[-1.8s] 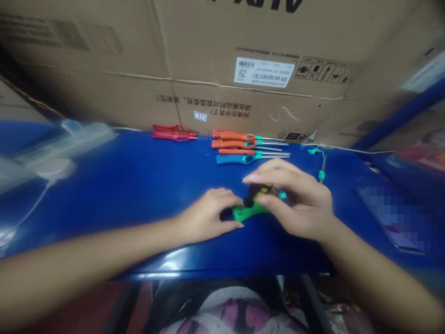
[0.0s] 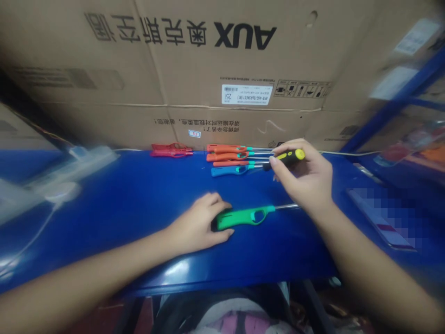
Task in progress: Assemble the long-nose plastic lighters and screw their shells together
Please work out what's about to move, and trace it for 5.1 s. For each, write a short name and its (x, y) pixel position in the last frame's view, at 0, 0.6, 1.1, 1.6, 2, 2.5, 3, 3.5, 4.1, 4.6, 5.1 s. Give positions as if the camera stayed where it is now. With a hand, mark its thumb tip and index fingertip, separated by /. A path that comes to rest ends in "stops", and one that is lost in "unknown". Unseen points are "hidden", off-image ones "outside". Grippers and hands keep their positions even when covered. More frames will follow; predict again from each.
green long-nose lighter: (254, 215) (248, 191) (247, 165) (248, 165) (249, 164) (249, 165) (245, 165) stops
black and yellow screwdriver: (284, 160) (299, 179) (290, 182) (287, 181) (289, 179) (290, 177) (292, 175) (290, 170) (297, 175) stops
red lighter shell half: (172, 148) (172, 148) (172, 148) (172, 148) (172, 148) (172, 148) (182, 149) (178, 158) (220, 207) (220, 203) (225, 198)
red lighter shell half: (172, 153) (172, 153) (172, 153) (172, 153) (172, 153) (172, 153) (184, 154) (180, 162) (220, 212) (220, 208) (226, 189)
left hand: (232, 231)/(236, 210) (227, 195)/(230, 187) (228, 171)/(229, 166) (228, 172)/(234, 163) (229, 168)/(232, 162) (228, 168)/(229, 161) (186, 157)/(183, 144) (184, 162)/(178, 164) (224, 216)/(224, 202) (221, 215)/(225, 195) (219, 204)/(221, 184)
right hand: (272, 162)/(275, 155) (301, 185)/(294, 183) (293, 188)/(289, 184) (289, 185)/(284, 183) (293, 187)/(287, 188) (295, 185)/(288, 182) (299, 184)/(289, 177) (285, 174)/(285, 172) (231, 216)/(221, 204) (238, 212)/(240, 207) (248, 187)/(248, 189)

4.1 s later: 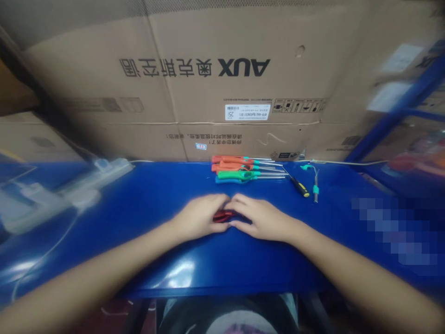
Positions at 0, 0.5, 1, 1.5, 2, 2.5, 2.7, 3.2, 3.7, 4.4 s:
red lighter shell half: (222, 214) (222, 211) (227, 206) (241, 217) (233, 222) (232, 221) (232, 221) (229, 219) (233, 217) (228, 215)
red lighter shell half: (222, 219) (223, 216) (228, 197) (230, 204) (229, 204) (231, 204) (231, 204) (231, 203) (229, 200) (229, 200)
metal nozzle with teal collar and wires: (316, 189) (316, 189) (316, 189) (316, 189) (316, 189) (316, 189) (316, 189) (316, 189) (317, 189) (306, 158)
left hand: (227, 224)/(227, 210) (224, 223)/(228, 203) (222, 213)/(224, 193) (221, 209)/(224, 194) (222, 209)/(227, 202) (212, 218)/(229, 212) (214, 219)/(229, 213) (223, 228)/(231, 215) (220, 223)/(227, 215) (214, 221)/(221, 213)
right hand: (233, 224)/(224, 212) (240, 220)/(242, 215) (249, 195)/(250, 198) (259, 206)/(266, 212) (248, 216)/(247, 208) (246, 215)/(246, 212) (245, 216)/(244, 211) (244, 211)/(245, 208) (311, 186)/(318, 189) (306, 164)/(308, 162)

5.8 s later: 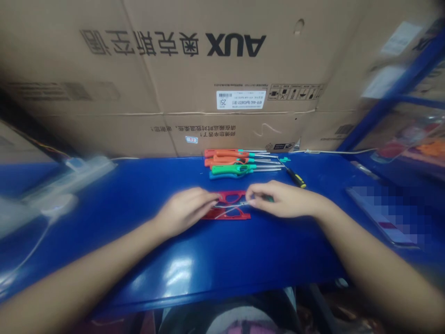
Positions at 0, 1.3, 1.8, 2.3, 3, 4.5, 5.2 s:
metal nozzle with teal collar and wires: (250, 201) (248, 217) (246, 218) (241, 217) (245, 217) (232, 217) hidden
left hand: (211, 206)/(220, 198) (219, 215)/(227, 210) (219, 214)/(227, 210) (218, 216)/(227, 211) (219, 212)/(225, 209) stops
right hand: (250, 205)/(251, 207) (259, 216)/(262, 221) (257, 216)/(260, 221) (245, 215)/(252, 218) (249, 215)/(251, 217) (236, 217)/(237, 219) (235, 221)/(237, 221)

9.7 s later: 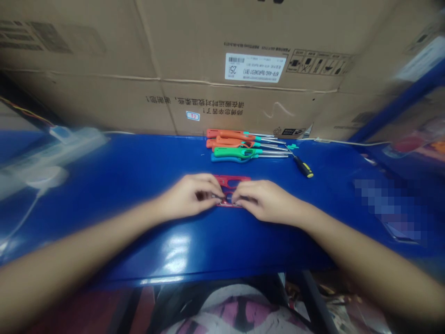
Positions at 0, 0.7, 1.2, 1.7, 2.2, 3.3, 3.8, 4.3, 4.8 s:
left hand: (219, 201)/(227, 200) (220, 195)/(227, 195) (222, 199)/(231, 195) (220, 206)/(231, 199) (221, 207)/(232, 199) (218, 208)/(232, 205) stops
right hand: (240, 202)/(234, 206) (237, 200)/(234, 200) (233, 198)/(234, 196) (236, 198)/(237, 198) (237, 199)/(238, 200) (251, 202)/(247, 208) (243, 204)/(242, 207) stops

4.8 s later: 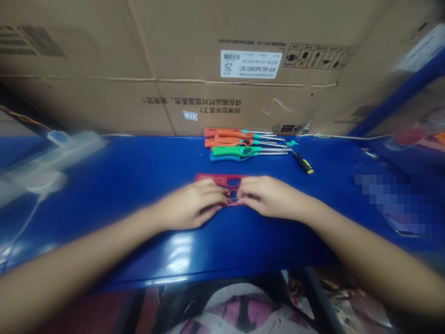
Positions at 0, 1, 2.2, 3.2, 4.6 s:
left hand: (220, 207)/(234, 205) (222, 206)/(229, 196) (222, 201)/(230, 194) (218, 203)/(233, 197) (218, 204)/(232, 199)
right hand: (241, 201)/(242, 203) (238, 195)/(240, 199) (303, 143)/(296, 136) (280, 149)/(279, 148) (256, 174)/(255, 173)

